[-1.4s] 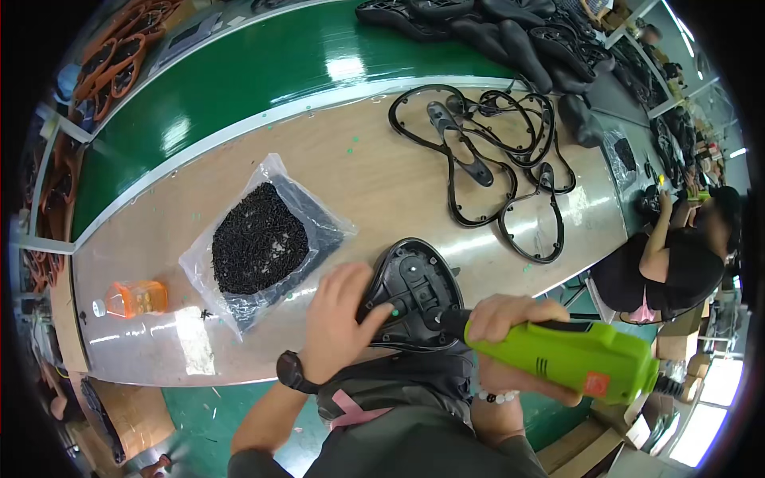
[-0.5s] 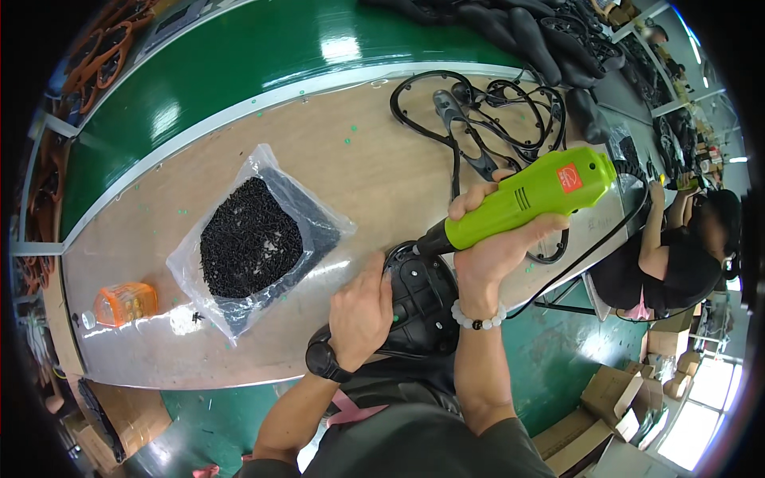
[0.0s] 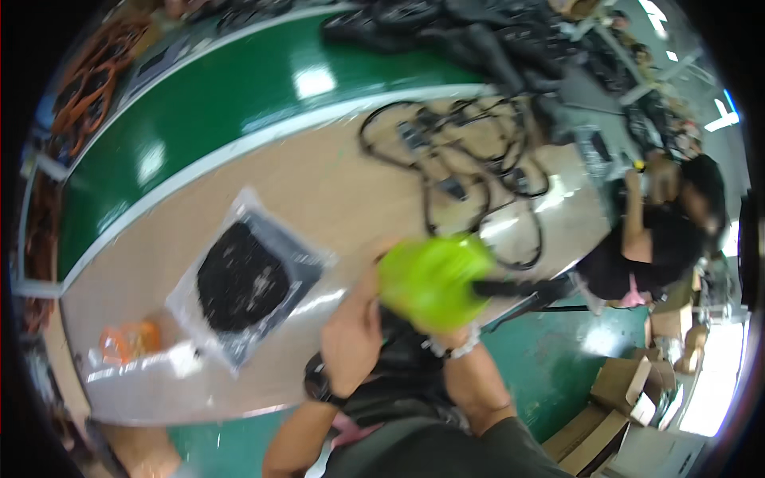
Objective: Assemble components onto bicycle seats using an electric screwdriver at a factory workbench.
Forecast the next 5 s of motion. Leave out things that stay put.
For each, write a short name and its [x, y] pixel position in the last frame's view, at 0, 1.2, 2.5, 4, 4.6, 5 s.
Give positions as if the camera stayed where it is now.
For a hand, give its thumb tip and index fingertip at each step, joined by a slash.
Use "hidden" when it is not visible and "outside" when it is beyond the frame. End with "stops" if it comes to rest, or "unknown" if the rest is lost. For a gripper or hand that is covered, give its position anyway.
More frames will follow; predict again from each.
green electric screwdriver: [435, 282] [444, 242] [538, 387] [483, 369] [471, 381] [457, 341]
black bicycle seat with green sticker: [400, 335] [370, 341] [389, 329] [347, 340] [355, 329] [362, 324]
left hand: [372, 311]/[369, 289] [383, 344]/[380, 339] [405, 379]/[401, 353] [265, 307]/[262, 303] [369, 362]/[362, 338] [345, 331]/[340, 311]
right hand: [389, 304]/[369, 237] [444, 243]/[397, 231] [558, 436]/[515, 354] [513, 422]/[447, 315] [507, 445]/[431, 336] [427, 368]/[416, 296]

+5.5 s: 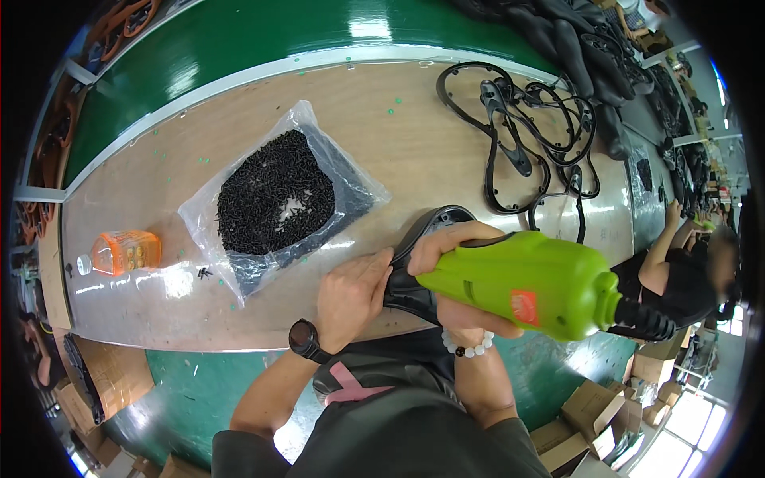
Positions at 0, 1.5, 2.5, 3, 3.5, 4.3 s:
green electric screwdriver: [520, 282] [552, 370] [561, 379] [548, 364] [488, 409] [418, 359]
black bicycle seat with green sticker: [409, 269] [426, 269] [423, 270] [423, 270] [423, 270] [426, 258]
left hand: [387, 272]/[389, 253] [415, 317]/[412, 298] [376, 299]/[376, 276] [276, 220]/[272, 213] [378, 319]/[379, 305] [363, 310]/[351, 272]
right hand: [520, 348]/[436, 226] [510, 376]/[524, 323] [573, 444]/[545, 341] [579, 417]/[522, 293] [431, 446]/[457, 355] [393, 417]/[362, 299]

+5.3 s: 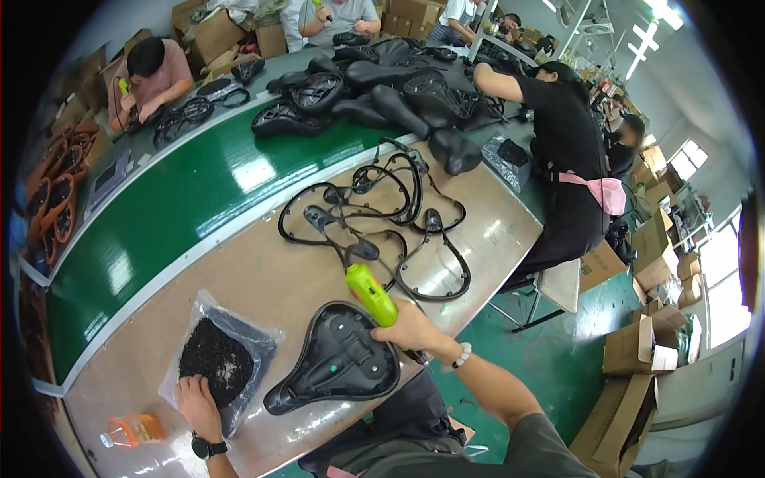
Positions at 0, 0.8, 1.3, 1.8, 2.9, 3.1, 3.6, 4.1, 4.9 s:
green electric screwdriver: [374, 298] [412, 224] [466, 159] [427, 355] [455, 314] [458, 313] [454, 307] stops
black bicycle seat with green sticker: [337, 361] [352, 272] hidden hidden hidden hidden hidden hidden hidden
black bicycle seat: [454, 151] [454, 151] [454, 151] [454, 151] [454, 151] [454, 149] [342, 326] [341, 379] [341, 379]
black plastic seat rim: [361, 251] [361, 251] [361, 251] [361, 251] [361, 251] [361, 251] [361, 251] [361, 251] [297, 321]
left hand: [203, 383]/[198, 377] [209, 381]/[205, 388] [270, 369]/[264, 374] [368, 381]/[361, 373] [447, 178]/[463, 159] [445, 176]/[458, 163] [264, 351]/[268, 336] [314, 275]/[312, 240] [264, 364]/[266, 356]
right hand: [374, 332]/[379, 308] [402, 248]/[406, 239] [469, 147]/[444, 154] [410, 371]/[378, 335] [476, 313]/[436, 311] [479, 312]/[440, 309] [476, 303]/[439, 303] [478, 296]/[441, 298] [479, 292]/[441, 296]

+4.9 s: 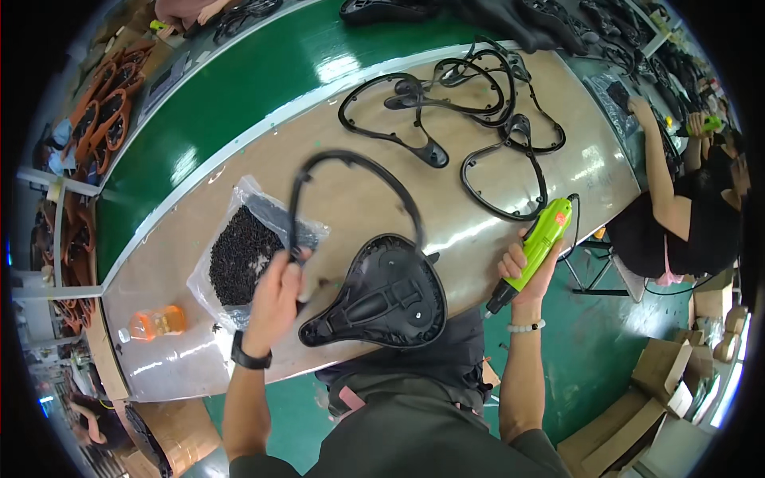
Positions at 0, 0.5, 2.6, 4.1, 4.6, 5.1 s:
green electric screwdriver: [534, 247] [493, 277] [429, 274] [530, 368] [529, 335] [543, 317]
black bicycle seat: [382, 299] [390, 294] [361, 328] [381, 299] stops
black plastic seat rim: [347, 221] [386, 290] [358, 330] [379, 295] stops
left hand: [297, 266]/[303, 257] [340, 308]/[335, 274] [373, 266]/[381, 244] [372, 305]/[379, 292] [354, 310]/[361, 286] [245, 267]/[234, 256]
right hand: [564, 241]/[522, 231] [519, 269]/[464, 271] [400, 305]/[407, 224] [547, 428]/[510, 302] [542, 393]/[488, 285] [570, 371]/[496, 268]

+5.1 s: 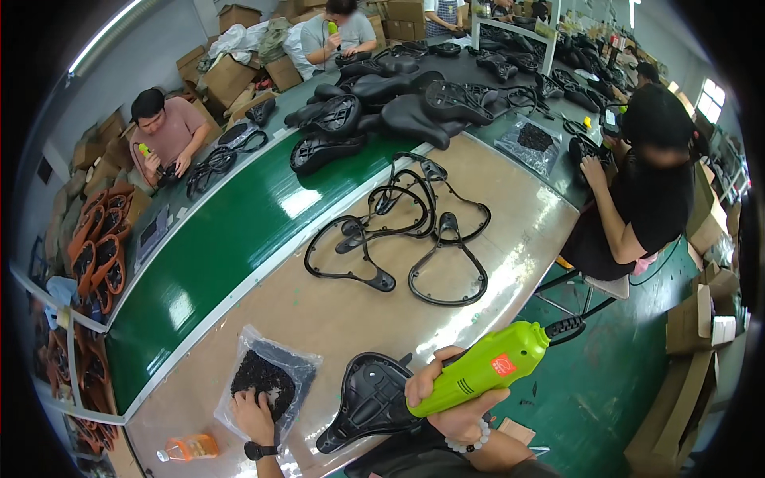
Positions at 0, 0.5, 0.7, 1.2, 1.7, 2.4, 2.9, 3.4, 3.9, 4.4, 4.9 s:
green electric screwdriver: [478, 370] [495, 350] [496, 340] [487, 346] [513, 347] [467, 360] [542, 368] [488, 392] [470, 390] [463, 394] [407, 398]
black bicycle seat: [371, 400] [371, 400] [375, 401] [371, 400] [377, 401] [364, 390] [389, 389] [375, 391] [366, 389] [355, 393] [360, 402]
black plastic seat rim: [368, 398] [368, 398] [373, 398] [369, 396] [374, 398] [363, 388] [388, 386] [374, 388] [365, 387] [354, 390] [359, 399]
left hand: [261, 395]/[249, 387] [316, 406]/[299, 390] [410, 434]/[400, 411] [413, 429]/[404, 416] [424, 427]/[413, 414] [404, 433]/[401, 418] [415, 427]/[404, 415] [417, 430]/[405, 418] [423, 429]/[409, 417] [374, 424]/[361, 406] [263, 374]/[260, 374]
right hand: [517, 399]/[433, 350] [544, 372]/[458, 332] [547, 351]/[460, 332] [533, 346]/[452, 334] [549, 340]/[481, 328] [485, 361]/[420, 355] [568, 396]/[480, 351] [502, 443]/[442, 367] [454, 407]/[424, 372] [435, 402]/[417, 363] [391, 413]/[368, 382]

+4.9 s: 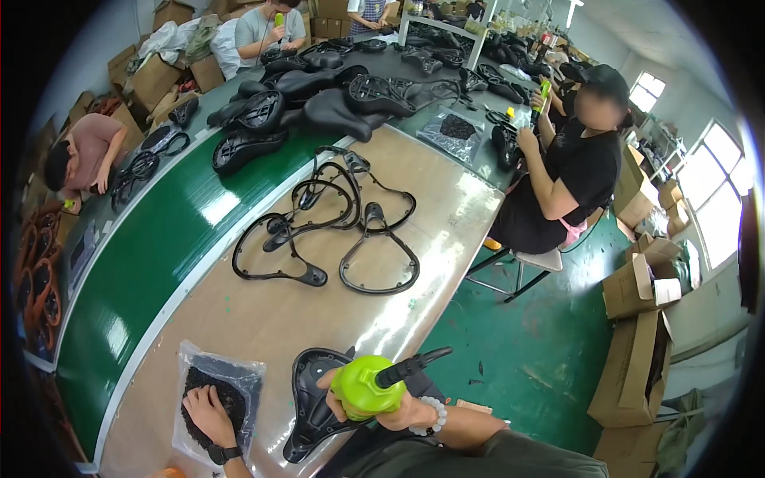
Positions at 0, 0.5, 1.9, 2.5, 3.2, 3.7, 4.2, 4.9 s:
green electric screwdriver: [365, 388] [403, 424] [323, 326] [344, 357] [418, 412] [437, 407] [443, 369] [424, 353]
black bicycle seat: [317, 400] [320, 380] [287, 405] [302, 394] [311, 397] [320, 391] [325, 405] [319, 406]
black plastic seat rim: [314, 398] [318, 377] [285, 404] [300, 392] [309, 395] [318, 389] [321, 404] [317, 405]
left hand: [210, 390]/[206, 389] [328, 409]/[323, 400] [238, 399]/[234, 396] [339, 405]/[332, 395] [362, 407]/[353, 396] [378, 418]/[359, 401] [361, 408]/[338, 393] [224, 394]/[223, 396]
right hand: [352, 407]/[320, 378] [356, 443]/[330, 404] [340, 352]/[289, 312] [360, 401]/[296, 343] [383, 425]/[363, 398] [422, 428]/[390, 398] [505, 384]/[432, 341] [490, 364]/[387, 336]

